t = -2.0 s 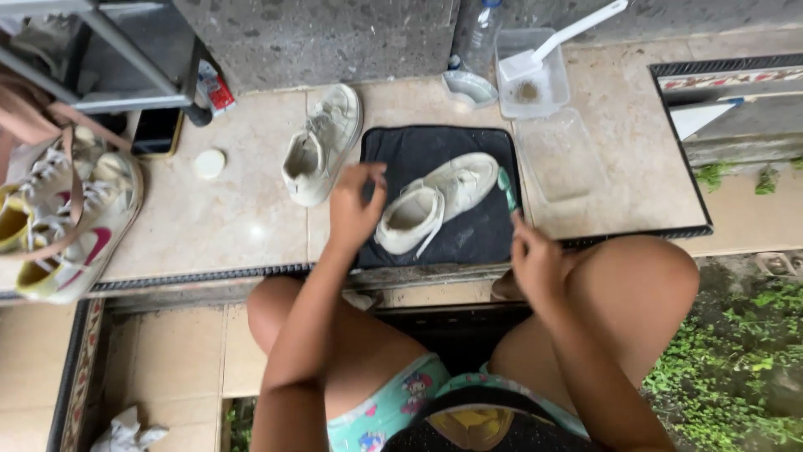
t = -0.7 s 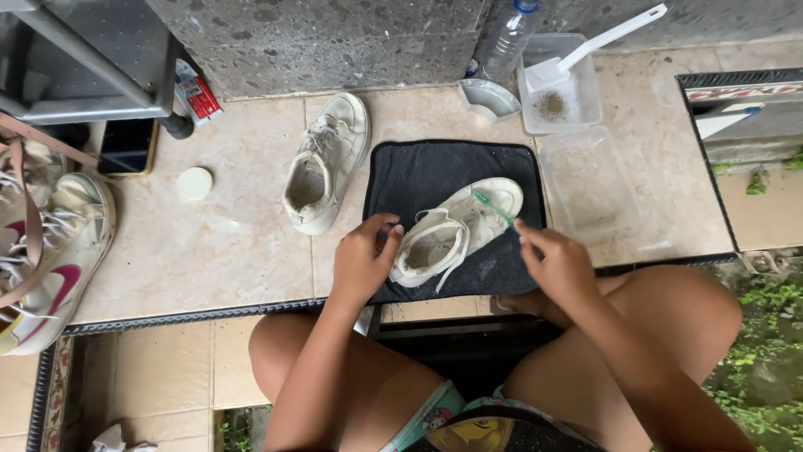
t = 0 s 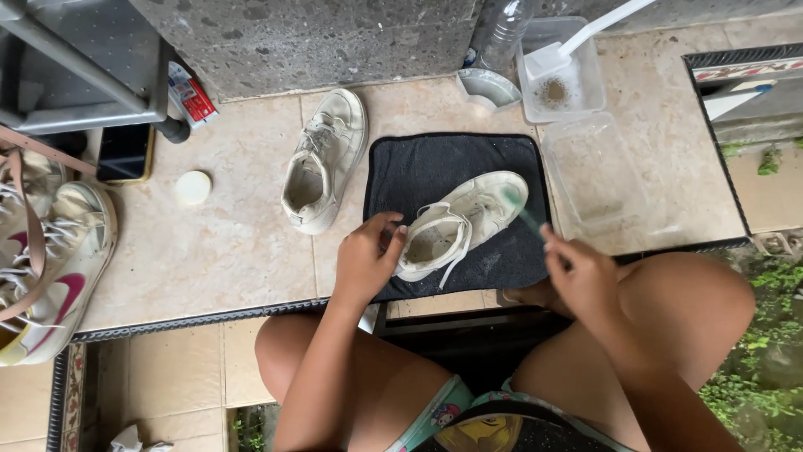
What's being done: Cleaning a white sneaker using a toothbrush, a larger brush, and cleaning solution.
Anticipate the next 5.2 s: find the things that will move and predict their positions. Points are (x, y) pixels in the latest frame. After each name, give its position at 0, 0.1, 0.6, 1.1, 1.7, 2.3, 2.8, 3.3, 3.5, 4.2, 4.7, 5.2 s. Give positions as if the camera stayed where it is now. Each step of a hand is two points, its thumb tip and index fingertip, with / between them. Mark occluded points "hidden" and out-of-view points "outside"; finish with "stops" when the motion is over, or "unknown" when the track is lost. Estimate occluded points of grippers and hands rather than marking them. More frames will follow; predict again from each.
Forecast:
green toothbrush: (534, 223) (535, 226) (519, 253) (505, 256) (463, 217) (477, 214) (462, 230) (499, 202) (490, 216) (535, 230) (594, 99) (591, 99)
left hand: (402, 227)/(401, 219) (401, 228)/(401, 219) (396, 227)/(400, 219) (400, 231)/(413, 232) (383, 246)/(375, 210) (375, 249)/(369, 244) (367, 247)/(364, 241) (366, 252)/(362, 240) (366, 250)/(360, 244) (354, 248)/(357, 243) (364, 255)/(364, 251) (358, 257)/(363, 250)
right hand: (548, 249)/(540, 242) (549, 253)/(542, 243) (533, 281)/(527, 263) (524, 281)/(515, 261) (486, 231)/(491, 234) (497, 220)/(506, 232) (489, 247)/(480, 252) (522, 214)/(513, 204) (510, 234)/(497, 220) (553, 251)/(548, 233) (605, 104)/(596, 99) (621, 109)/(604, 98)

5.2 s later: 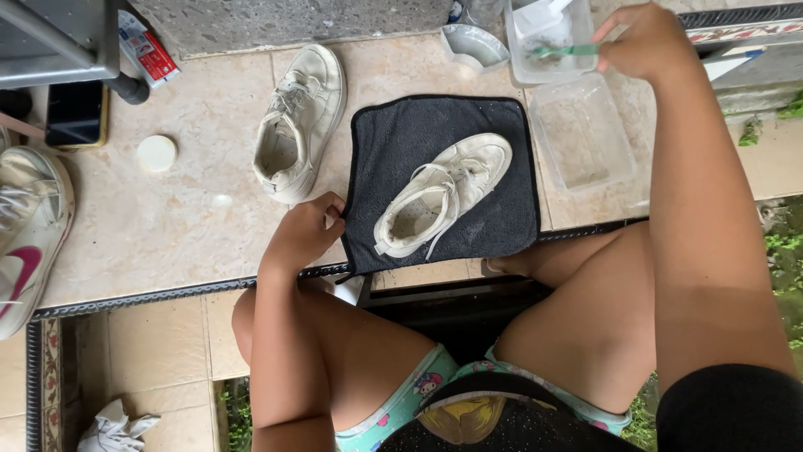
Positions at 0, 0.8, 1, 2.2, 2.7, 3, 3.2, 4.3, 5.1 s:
green toothbrush: (578, 50) (580, 55) (604, 50) (594, 30) (578, 26) (583, 22) stops
left hand: (337, 223)/(342, 216) (420, 257)/(404, 242) (406, 249)/(406, 241) (406, 228)/(404, 229) (406, 229)/(404, 229) (405, 233)/(403, 229) stops
right hand: (609, 61)/(592, 49) (598, 59)/(597, 50) (628, 33)/(613, 45) (613, 14)/(606, 22) outside/(608, 38) outside/(608, 12) outside/(611, 14) outside/(601, 7) outside/(607, 16)

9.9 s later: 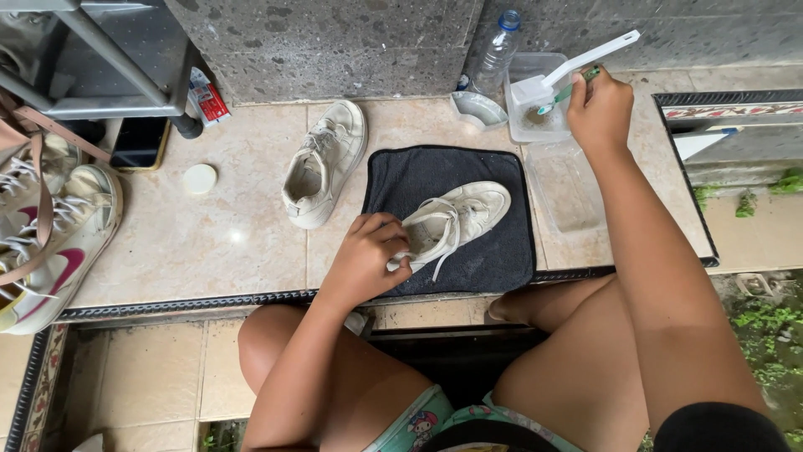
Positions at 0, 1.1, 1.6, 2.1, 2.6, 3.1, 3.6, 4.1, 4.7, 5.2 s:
green toothbrush: (565, 93) (556, 181) (516, 249) (513, 240) (500, 246) (484, 242) (517, 221) (556, 236) (573, 210) (573, 204)
left hand: (406, 257)/(403, 255) (403, 253)/(401, 251) (407, 256)/(401, 254) (405, 256)/(397, 259) (408, 256)/(397, 260) (409, 257)/(397, 259) (409, 257)/(399, 258) (422, 262)/(420, 244) (413, 240)/(415, 238) (376, 213)/(380, 213)
right hand: (577, 76)/(586, 96) (578, 186)/(576, 180) (541, 285)/(528, 261) (531, 266)/(523, 249) (517, 270)/(507, 251) (498, 264)/(489, 245) (533, 243)/(525, 225) (564, 264)/(563, 238) (596, 213)/(597, 198) (605, 79)/(575, 58)

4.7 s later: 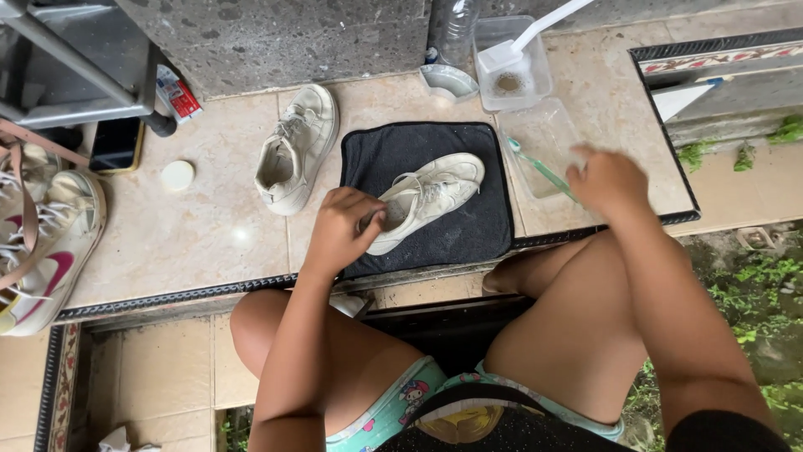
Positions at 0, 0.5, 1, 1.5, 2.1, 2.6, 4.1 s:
large white scrub brush: (531, 33) (539, 32) (549, 26) (540, 70) (472, 229) (464, 196) (508, 194)
left hand: (385, 213)/(388, 211) (346, 189)/(352, 190) (354, 188)/(363, 196) (346, 216)/(354, 215) (406, 309)/(403, 296) (396, 227)/(395, 230) (405, 239)/(403, 241)
right hand: (571, 173)/(572, 158) (577, 35)/(545, 16) (572, 41)/(577, 33) (560, 78)/(554, 65) (501, 249)/(499, 222) (480, 213)/(481, 189) (548, 208)/(526, 184)

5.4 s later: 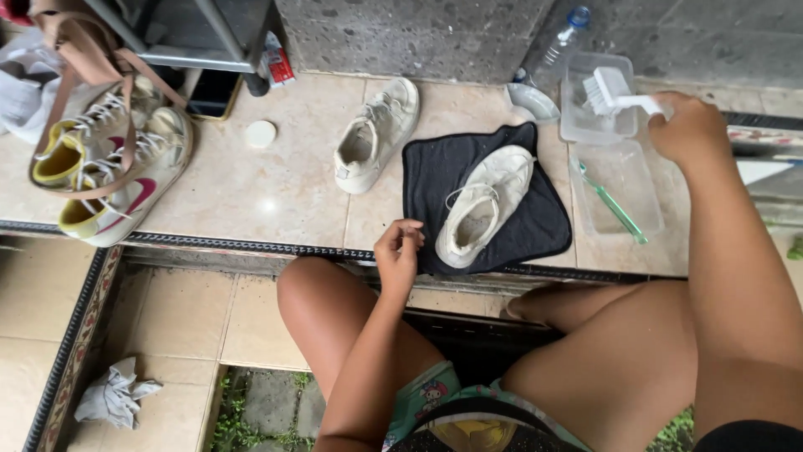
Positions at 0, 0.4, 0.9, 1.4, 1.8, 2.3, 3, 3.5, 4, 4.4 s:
white low-top sneaker: (484, 203) (484, 203) (484, 196) (473, 179) (468, 185) (469, 181) (466, 185) (454, 182) (469, 175) (470, 187)
large white scrub brush: (632, 102) (590, 160) (555, 202) (500, 231) (528, 196) (518, 212) (539, 181) (521, 180) (509, 213) (538, 185)
left hand: (410, 225)/(422, 228) (416, 229)/(427, 228) (461, 234)/(455, 235) (418, 203)/(434, 216) (421, 205)/(432, 217) (422, 207)/(431, 218) (420, 207)/(434, 212) (408, 204)/(423, 200) (422, 206)/(435, 216) (433, 214)/(438, 230)
right hand: (661, 116)/(652, 100) (628, 191)/(616, 160) (585, 229)/(577, 202) (532, 252)/(524, 236) (557, 219)/(555, 199) (553, 231)/(546, 214) (570, 204)/(566, 185) (550, 197)/(542, 177) (546, 230)/(531, 208) (571, 208)/(564, 187)

